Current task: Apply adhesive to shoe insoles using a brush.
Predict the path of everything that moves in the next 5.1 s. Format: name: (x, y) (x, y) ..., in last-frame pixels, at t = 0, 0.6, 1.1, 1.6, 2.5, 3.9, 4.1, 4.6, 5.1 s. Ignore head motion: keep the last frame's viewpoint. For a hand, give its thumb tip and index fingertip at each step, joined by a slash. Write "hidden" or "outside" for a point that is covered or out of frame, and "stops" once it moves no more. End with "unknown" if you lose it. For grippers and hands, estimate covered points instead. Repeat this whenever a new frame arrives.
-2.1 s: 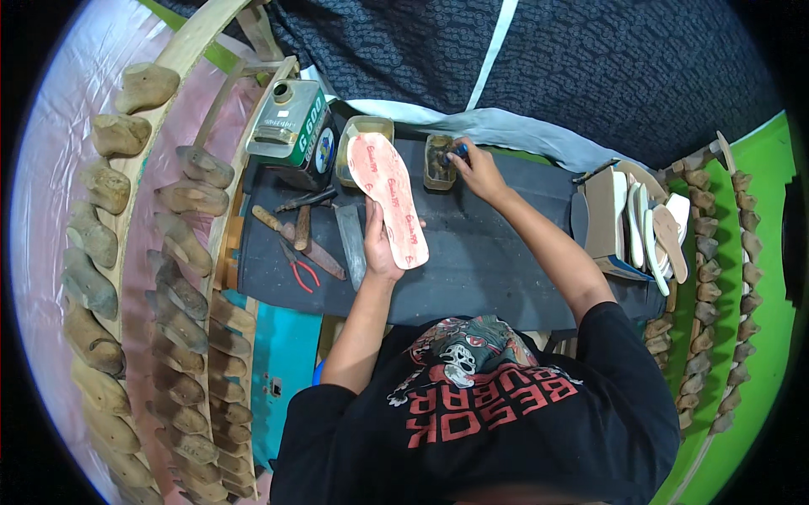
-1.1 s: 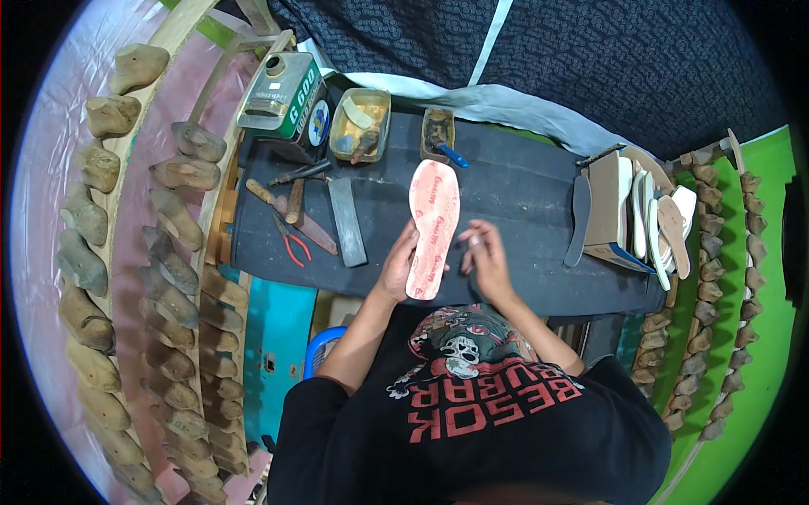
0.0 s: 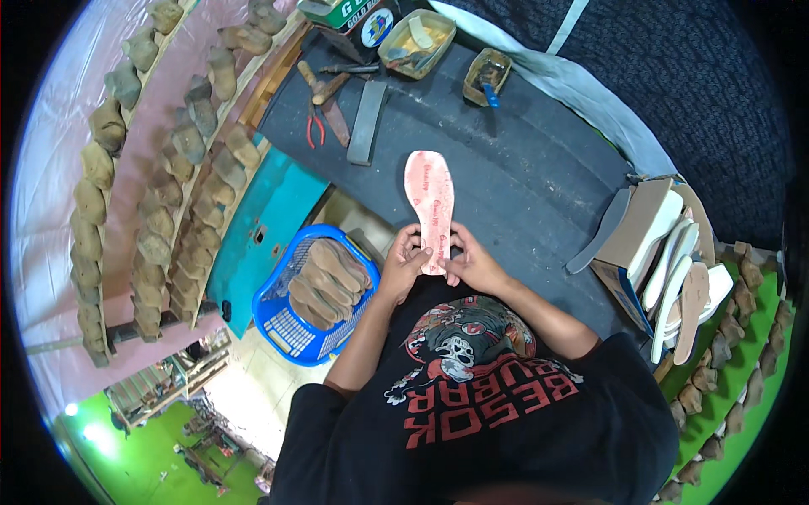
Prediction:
pink insole with red print: (432, 211) (400, 260) (335, 306) (332, 289) hidden hidden hidden hidden hidden
blue-handled glue brush: (489, 93) (489, 93) (489, 93) (489, 93) (489, 93) (489, 93) (489, 93) (493, 77) (522, 49)
tan square-toed insole: (602, 232) (602, 232) (602, 232) (602, 232) (602, 232) (514, 226) (471, 201) (453, 175) (454, 168)
left hand: (431, 251)/(426, 230) (400, 297)/(398, 280) (351, 329)/(340, 315) (351, 312)/(342, 298) (469, 263)/(476, 260) (502, 218)/(516, 241) (460, 171)/(488, 212) (437, 150)/(473, 181) (440, 143)/(477, 170)
right hand: (442, 261)/(446, 223) (413, 291)/(409, 272) (345, 325)/(346, 314) (338, 304)/(342, 292) (484, 282)/(484, 269) (542, 199)/(551, 189) (507, 174)/(527, 156) (490, 86)/(495, 79) (520, 51)/(528, 50)

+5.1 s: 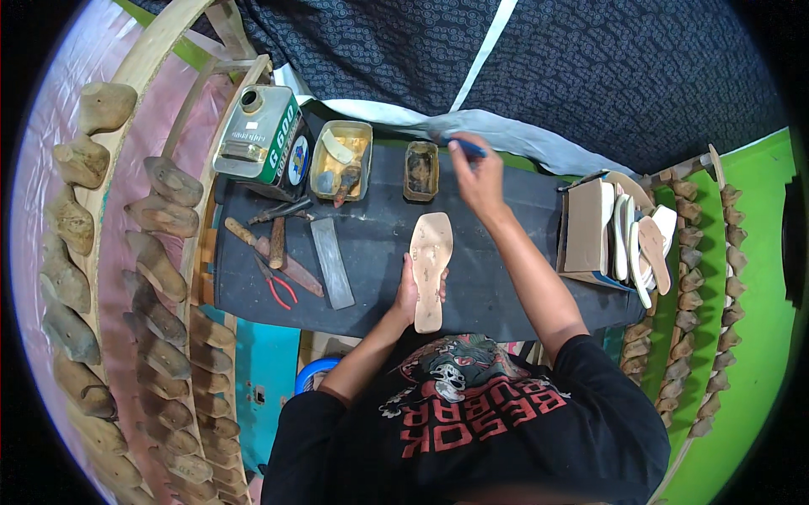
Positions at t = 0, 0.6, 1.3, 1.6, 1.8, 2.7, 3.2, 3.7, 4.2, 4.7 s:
blue-handled glue brush: (461, 144) (444, 169) (508, 183) (528, 207) (552, 227) (579, 236) (579, 235) (562, 240) (576, 229) (572, 222)
tan square-toed insole: (430, 270) (430, 269) (442, 271) (470, 269) (488, 269) (513, 281) stops
left hand: (404, 252)/(445, 258) (403, 250)/(444, 254) (412, 252)/(456, 261) (434, 246)/(479, 263) (454, 244)/(496, 261) (475, 255)/(517, 274) (475, 256)/(517, 274) (471, 256)/(513, 274) (478, 255)/(516, 271) (481, 256)/(519, 273)
right hand: (456, 143)/(459, 137) (440, 171)/(440, 164) (500, 180)/(496, 181) (517, 207)/(516, 206) (537, 225)/(539, 220) (555, 242)/(563, 234) (552, 244)/(561, 232) (538, 256)/(544, 242) (550, 237)/(556, 229) (551, 229)/(551, 225)

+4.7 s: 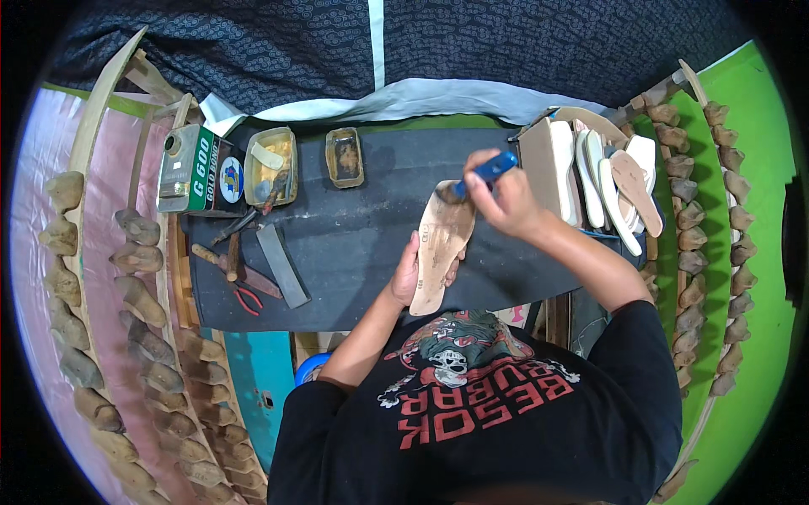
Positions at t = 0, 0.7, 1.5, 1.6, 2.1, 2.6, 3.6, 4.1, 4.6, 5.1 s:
blue-handled glue brush: (482, 174) (461, 213) (478, 171) (477, 210) (458, 212) (350, 138) (456, 145) (462, 218) (466, 243) (450, 239)
tan square-toed insole: (440, 246) (441, 249) (446, 249) (441, 249) (430, 252) (405, 266) (396, 191) (430, 179) (434, 180) (427, 184)
left hand: (410, 231)/(461, 241) (409, 231)/(464, 250) (416, 232)/(466, 247) (414, 235)/(464, 248) (399, 237)/(450, 248) (375, 261)/(419, 251) (372, 188)/(415, 184) (401, 171)/(441, 167) (406, 170)/(448, 166) (399, 178)/(439, 175)
right hand: (469, 187)/(470, 183) (452, 219)/(454, 208) (466, 180)/(469, 171) (462, 212)/(464, 200) (450, 214)/(451, 199) (347, 146)/(353, 139) (454, 146)/(450, 133) (458, 225)/(452, 205) (462, 249)/(458, 234) (447, 249)/(438, 232)

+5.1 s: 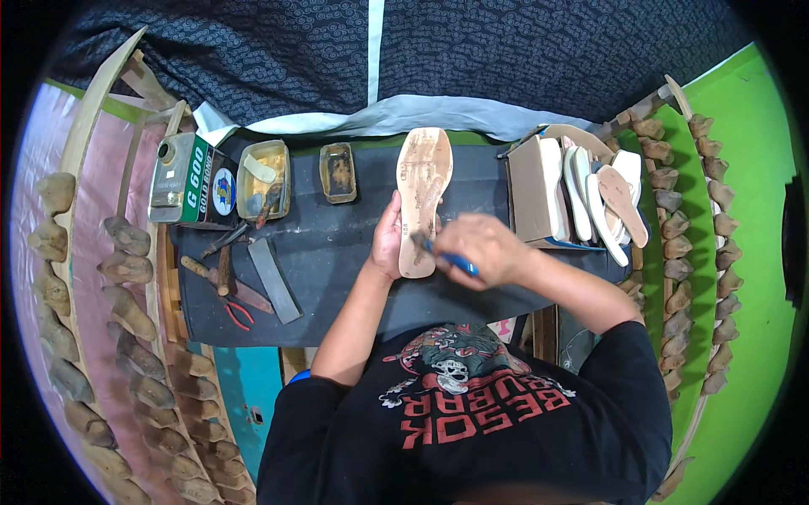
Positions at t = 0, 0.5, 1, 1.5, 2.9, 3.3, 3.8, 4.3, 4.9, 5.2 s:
blue-handled glue brush: (447, 255) (429, 237) (447, 225) (464, 229) (485, 203) (490, 209) (476, 262) (471, 253) (472, 263) (508, 258)
tan square-toed insole: (421, 201) (416, 200) (420, 195) (417, 188) (439, 188) (441, 192) (433, 189) (439, 192) (430, 188) (429, 184)
left hand: (393, 195)/(433, 192) (389, 193)/(429, 186) (389, 186)/(428, 182) (385, 185)/(427, 182) (410, 189)/(436, 178) (406, 191)/(432, 176) (406, 180)/(453, 182) (412, 186)/(456, 185) (404, 183)/(445, 171) (399, 180)/(434, 162)
right hand: (443, 264)/(436, 248) (426, 249)/(423, 231) (441, 244)/(439, 227) (454, 239)/(458, 225) (476, 203)/(482, 187) (478, 214)/(480, 198) (465, 272)/(465, 258) (458, 250)/(465, 236) (459, 270)/(466, 253) (486, 261)/(497, 246)

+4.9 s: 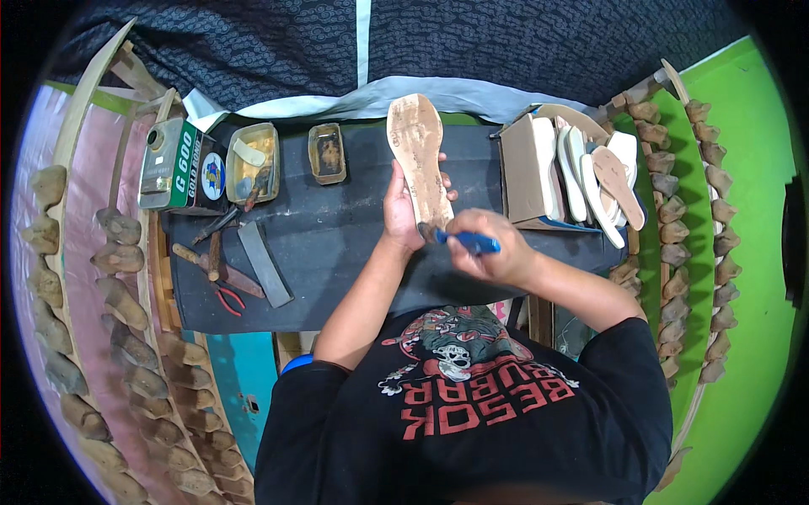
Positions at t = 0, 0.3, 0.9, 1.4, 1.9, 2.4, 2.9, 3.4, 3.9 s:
blue-handled glue brush: (461, 239) (498, 233) (489, 199) (448, 210) (390, 217) (333, 156) (334, 171) stops
tan square-toed insole: (420, 165) (418, 162) (428, 174) (398, 197) (380, 235) (356, 262) (353, 256) (400, 258) (381, 315)
left hand: (393, 161)/(435, 148) (388, 158)/(423, 139) (397, 169)/(439, 161) (369, 195)/(408, 185) (356, 228)/(394, 228) (336, 257)/(369, 253) (332, 251)/(364, 246) (392, 269)/(400, 250) (407, 334)/(382, 318)
right hand: (449, 247)/(456, 229) (477, 238)/(488, 221) (475, 207)/(481, 194) (440, 223)/(440, 207) (393, 227)/(383, 216) (343, 162)/(328, 151) (363, 177)/(343, 159) (425, 267)/(423, 244) (413, 320)/(397, 312)

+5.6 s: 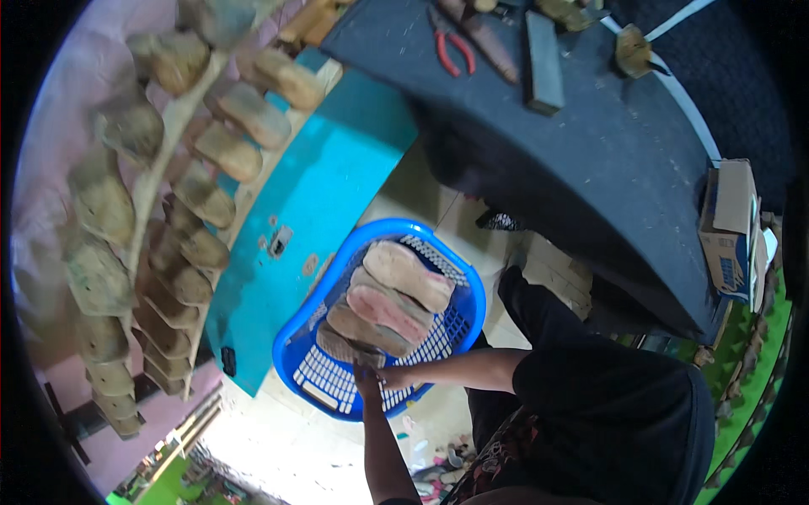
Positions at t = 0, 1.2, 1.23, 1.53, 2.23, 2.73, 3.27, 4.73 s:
pair of white padded insoles: (747, 210) (747, 210) (747, 210) (747, 210) (751, 207) (738, 195) (735, 197) (763, 207)
left hand: (367, 367)/(359, 359) (572, 280)/(577, 266) (581, 278)/(585, 265) (659, 258)/(658, 244) (765, 234)/(749, 222) (764, 214)/(746, 215) (761, 196)/(749, 195) (759, 228)/(756, 200)
right hand: (387, 381)/(372, 369) (565, 337)/(558, 328) (575, 333)/(568, 325) (703, 297)/(704, 288) (734, 229)/(733, 219) (722, 213)/(733, 201) (728, 215)/(733, 208) (759, 223)/(751, 208)

